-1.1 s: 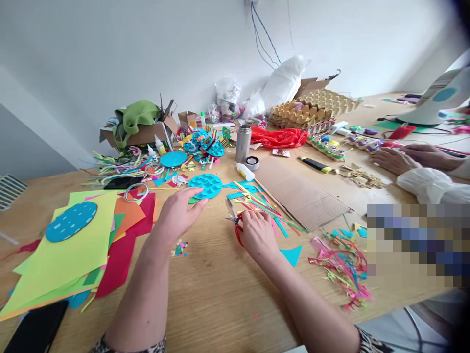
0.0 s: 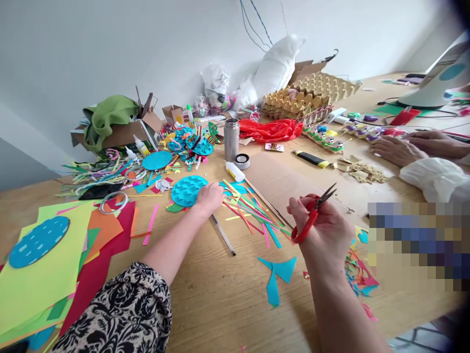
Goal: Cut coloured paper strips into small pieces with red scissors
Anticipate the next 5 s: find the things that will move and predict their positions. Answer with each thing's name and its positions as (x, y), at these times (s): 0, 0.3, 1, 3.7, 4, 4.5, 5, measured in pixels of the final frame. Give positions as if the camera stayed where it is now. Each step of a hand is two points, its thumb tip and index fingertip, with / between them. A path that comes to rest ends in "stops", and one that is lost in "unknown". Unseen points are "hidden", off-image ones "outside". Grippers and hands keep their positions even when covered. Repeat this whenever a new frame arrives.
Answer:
red scissors: (294, 222) (326, 214) (316, 216) outside (399, 236) (372, 230) (358, 227)
left hand: (226, 196)/(222, 195) (228, 194)/(227, 191) (232, 199)/(231, 200) (258, 250)/(263, 245) (252, 212)/(252, 211) (259, 210)/(256, 209) (260, 205)/(258, 209)

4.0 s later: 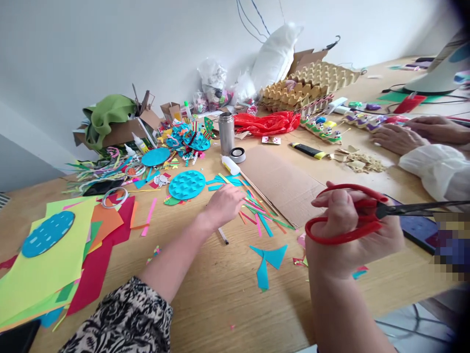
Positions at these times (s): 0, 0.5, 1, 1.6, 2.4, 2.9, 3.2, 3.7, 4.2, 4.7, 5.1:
red scissors: (367, 213) (345, 209) (334, 208) (329, 201) (273, 213) (261, 213) (255, 220) (269, 204) (254, 207) (252, 209) (254, 213)
green paper strip: hidden hidden hidden (244, 194) (230, 226) (206, 250) (201, 249) (202, 250) (200, 249) (200, 250) (195, 261)
left hand: (244, 203)/(245, 202) (253, 201)/(250, 201) (253, 196)/(251, 200) (235, 191)/(239, 195) (221, 232)/(238, 223) (202, 263)/(209, 254) (200, 260)/(206, 250) (200, 261)/(207, 252) (199, 261)/(205, 252) (199, 261)/(206, 250) (197, 260)/(201, 239)
right hand: (336, 192)/(330, 203) (320, 191)/(313, 202) (313, 190)/(310, 200) (308, 185)/(308, 195) (275, 208)/(275, 213) (261, 211)/(261, 211) (254, 217)/(253, 218) (266, 203)/(263, 203) (254, 210)/(254, 210) stops

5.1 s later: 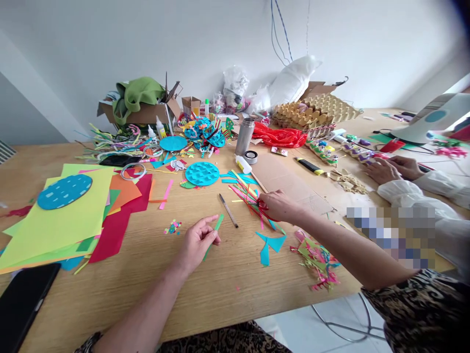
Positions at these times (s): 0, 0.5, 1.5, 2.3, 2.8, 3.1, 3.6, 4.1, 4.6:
red scissors: (262, 207) (260, 205) hidden (215, 221) (215, 222) (216, 220) (215, 220) (222, 212) (224, 211)
long pink paper strip: (251, 203) (251, 201) hidden (197, 205) (196, 205) (196, 203) (192, 202) (191, 203) (195, 204)
green paper strip: (214, 233) (214, 233) (207, 238) (175, 221) (174, 224) (177, 222) (175, 224) (178, 212) (192, 217)
left hand: (219, 231)/(219, 217) (218, 232)/(220, 218) (218, 230)/(214, 231) (187, 213)/(192, 207) (186, 209)/(191, 209) (191, 211)/(193, 213) (188, 210)/(190, 211) (189, 209)/(192, 212) (204, 220)/(206, 222)

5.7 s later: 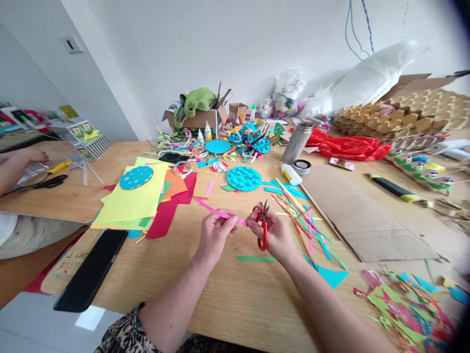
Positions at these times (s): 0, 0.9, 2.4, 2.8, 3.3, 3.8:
red scissors: (263, 227) (257, 234) (250, 245) (268, 269) (269, 273) (270, 274)
long pink paper strip: (222, 214) (212, 213) (217, 216) (231, 224) (232, 226) (233, 228)
left hand: (238, 217)/(237, 216) (231, 212)/(232, 213) (235, 216)/(235, 218) (253, 231)/(253, 233) (255, 235)/(256, 236) (254, 234)/(256, 236)
right hand: (248, 223)/(252, 222) (240, 225)/(247, 237) (233, 237)/(246, 254) (246, 254)/(259, 276) (248, 257)/(258, 280) (248, 258)/(259, 280)

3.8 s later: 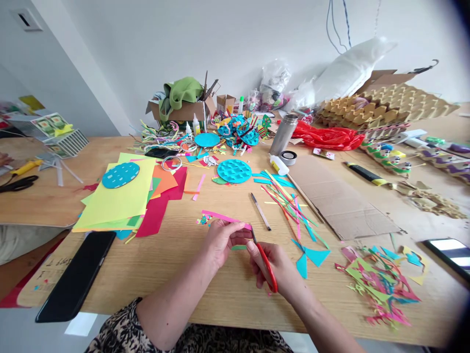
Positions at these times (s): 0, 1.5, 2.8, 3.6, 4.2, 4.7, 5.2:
red scissors: (263, 260) (295, 256) (247, 207) (238, 233) stops
long pink paper strip: (226, 220) (232, 222) (218, 234) (211, 233) stops
left hand: (246, 224)/(248, 226) (253, 228)/(253, 230) (228, 214)/(226, 212) (220, 209)/(219, 215) (221, 211)/(219, 215) stops
right hand: (242, 247)/(253, 266) (272, 239)/(269, 247) (230, 207)/(234, 209) (218, 228)/(234, 244) (218, 229)/(234, 241) (217, 227)/(232, 240) (217, 225)/(232, 241)

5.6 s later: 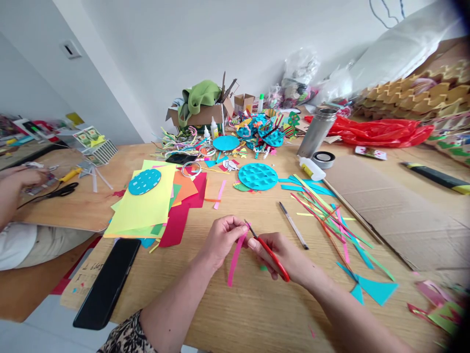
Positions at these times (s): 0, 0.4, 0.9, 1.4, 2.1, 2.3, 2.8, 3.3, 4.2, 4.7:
long pink paper strip: (236, 256) (237, 255) (233, 250) (230, 243) (231, 242) (231, 242) (229, 245) (229, 245) (227, 245) (235, 247)

